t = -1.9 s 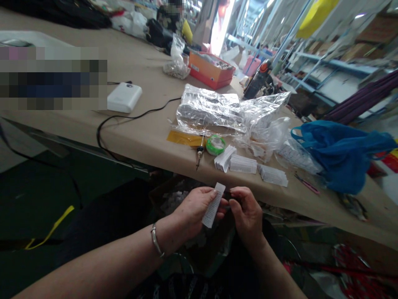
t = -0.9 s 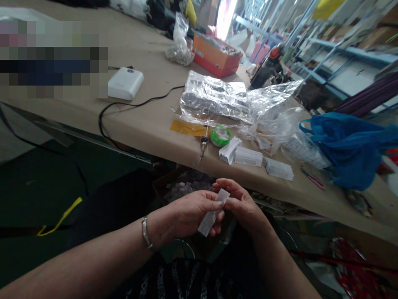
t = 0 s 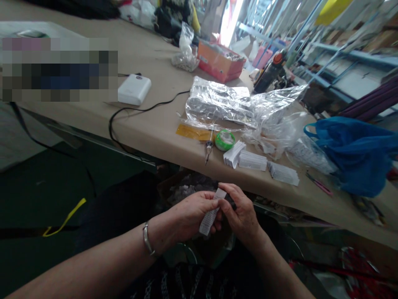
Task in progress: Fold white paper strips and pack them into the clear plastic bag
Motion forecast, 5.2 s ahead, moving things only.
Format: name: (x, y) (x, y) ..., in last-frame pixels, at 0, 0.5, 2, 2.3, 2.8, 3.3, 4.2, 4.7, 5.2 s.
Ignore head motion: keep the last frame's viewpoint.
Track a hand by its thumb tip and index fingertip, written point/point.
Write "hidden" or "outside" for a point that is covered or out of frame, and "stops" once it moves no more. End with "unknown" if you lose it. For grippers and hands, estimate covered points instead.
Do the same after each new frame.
white paper strips: (212, 213) (204, 207) (203, 174) (203, 173) (200, 174) hidden hidden hidden hidden
white paper strips: hidden hidden hidden hidden hidden hidden (229, 181) (223, 189) (229, 190)
left hand: (228, 201)/(225, 208) (219, 193)/(215, 204) (202, 166)/(205, 172) (202, 164)/(205, 171) (200, 171)/(203, 175) (196, 177)/(199, 182) (234, 179)/(235, 181) (230, 184)/(231, 185) (238, 183)/(238, 186)
right hand: (222, 201)/(219, 187) (216, 188)/(217, 191) (208, 169)/(208, 172) (208, 167)/(208, 170) (219, 162)/(218, 165) (238, 155)/(240, 158) (235, 195)/(231, 190) (252, 176)/(247, 174) (233, 200)/(226, 201)

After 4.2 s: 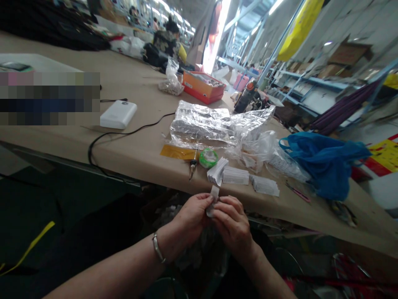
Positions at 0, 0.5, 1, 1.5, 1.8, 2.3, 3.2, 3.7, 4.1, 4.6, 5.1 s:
white paper strips: (213, 200) (208, 208) (214, 209) (211, 212) (212, 215) (214, 218) (209, 220) (206, 235) (206, 246) (202, 240) (199, 237)
left hand: (218, 197)/(219, 198) (215, 202)/(216, 203) (221, 201)/(222, 204) (218, 203)/(220, 204) (219, 205)/(221, 207) (223, 209)/(226, 210) (216, 207)/(220, 211) (220, 224)/(221, 231) (220, 235)/(221, 241) (217, 228)/(214, 237) (214, 224)/(212, 233)
right hand: (219, 214)/(214, 209) (236, 192)/(231, 190) (217, 219)/(212, 221) (247, 201)/(256, 186) (263, 203)/(261, 194) (232, 221)/(225, 217) (221, 220)/(221, 212) (214, 218)/(216, 220) (215, 238)/(207, 226) (212, 226)/(209, 210) (212, 219)/(210, 208)

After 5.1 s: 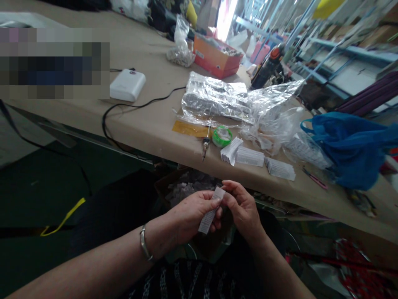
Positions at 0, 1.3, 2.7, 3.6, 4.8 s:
white paper strips: (211, 210) (200, 171) hidden hidden hidden
white paper strips: hidden hidden hidden (216, 195) (224, 194)
left hand: (228, 199)/(225, 207) (200, 165)/(203, 170) (202, 178)/(204, 181) (223, 183)/(225, 187) (236, 186)/(235, 188)
right hand: (224, 195)/(223, 185) (205, 167)/(205, 169) (234, 168)/(231, 165) (243, 180)/(242, 168) (228, 203)/(221, 203)

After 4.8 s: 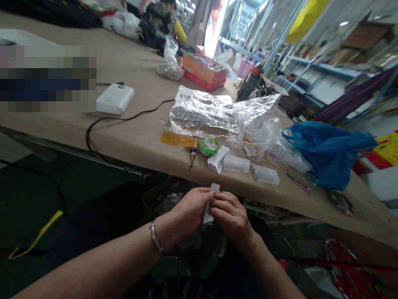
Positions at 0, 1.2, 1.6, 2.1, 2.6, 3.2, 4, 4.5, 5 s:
white paper strips: (211, 203) (208, 208) (206, 206) (207, 221) (207, 226) (199, 219) (189, 186) (186, 181) (187, 179)
left hand: (222, 195)/(221, 197) (218, 199)/(219, 199) (215, 194)/(216, 197) (219, 208)/(220, 216) (223, 215)/(219, 224) (215, 205)/(213, 215) (193, 189)/(196, 191) (187, 176)/(190, 181) (186, 174)/(190, 178)
right hand: (215, 213)/(207, 213) (212, 215)/(204, 214) (211, 217)/(202, 216) (220, 212)/(214, 195) (218, 221)/(210, 209) (212, 207)/(210, 193) (192, 185)/(195, 188) (191, 177)/(192, 180) (192, 176)/(193, 178)

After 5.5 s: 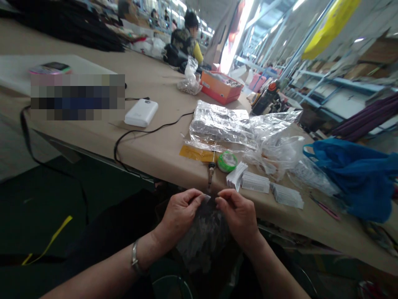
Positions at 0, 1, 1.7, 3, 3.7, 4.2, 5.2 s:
white paper strips: hidden hidden hidden (231, 226) (230, 228) (234, 233) (228, 239)
left hand: (205, 197)/(208, 203) (206, 217)/(207, 222) (226, 218)/(227, 225) (237, 215)/(242, 216) (235, 218)/(239, 218) (241, 220)/(246, 223) (239, 220)/(243, 228)
right hand: (219, 196)/(219, 197) (246, 197)/(248, 183) (245, 198)/(239, 197) (238, 232)/(232, 236) (279, 212)/(285, 200) (264, 235)/(259, 230) (245, 223)/(244, 218)

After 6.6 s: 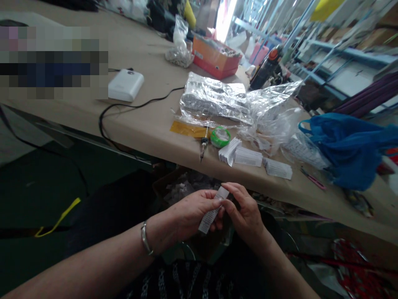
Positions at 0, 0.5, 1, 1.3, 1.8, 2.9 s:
white paper strips: (213, 210) (208, 210) (205, 187) (199, 175) (198, 171) hidden
left hand: (229, 200)/(227, 208) (226, 197)/(223, 205) (212, 188)/(211, 198) (200, 175)/(204, 178) (196, 165)/(200, 171) (194, 174)/(199, 177)
right hand: (226, 201)/(222, 186) (223, 194)/(222, 186) (208, 183)/(211, 187) (202, 173)/(204, 175) (202, 166)/(203, 169) (220, 173)/(219, 174)

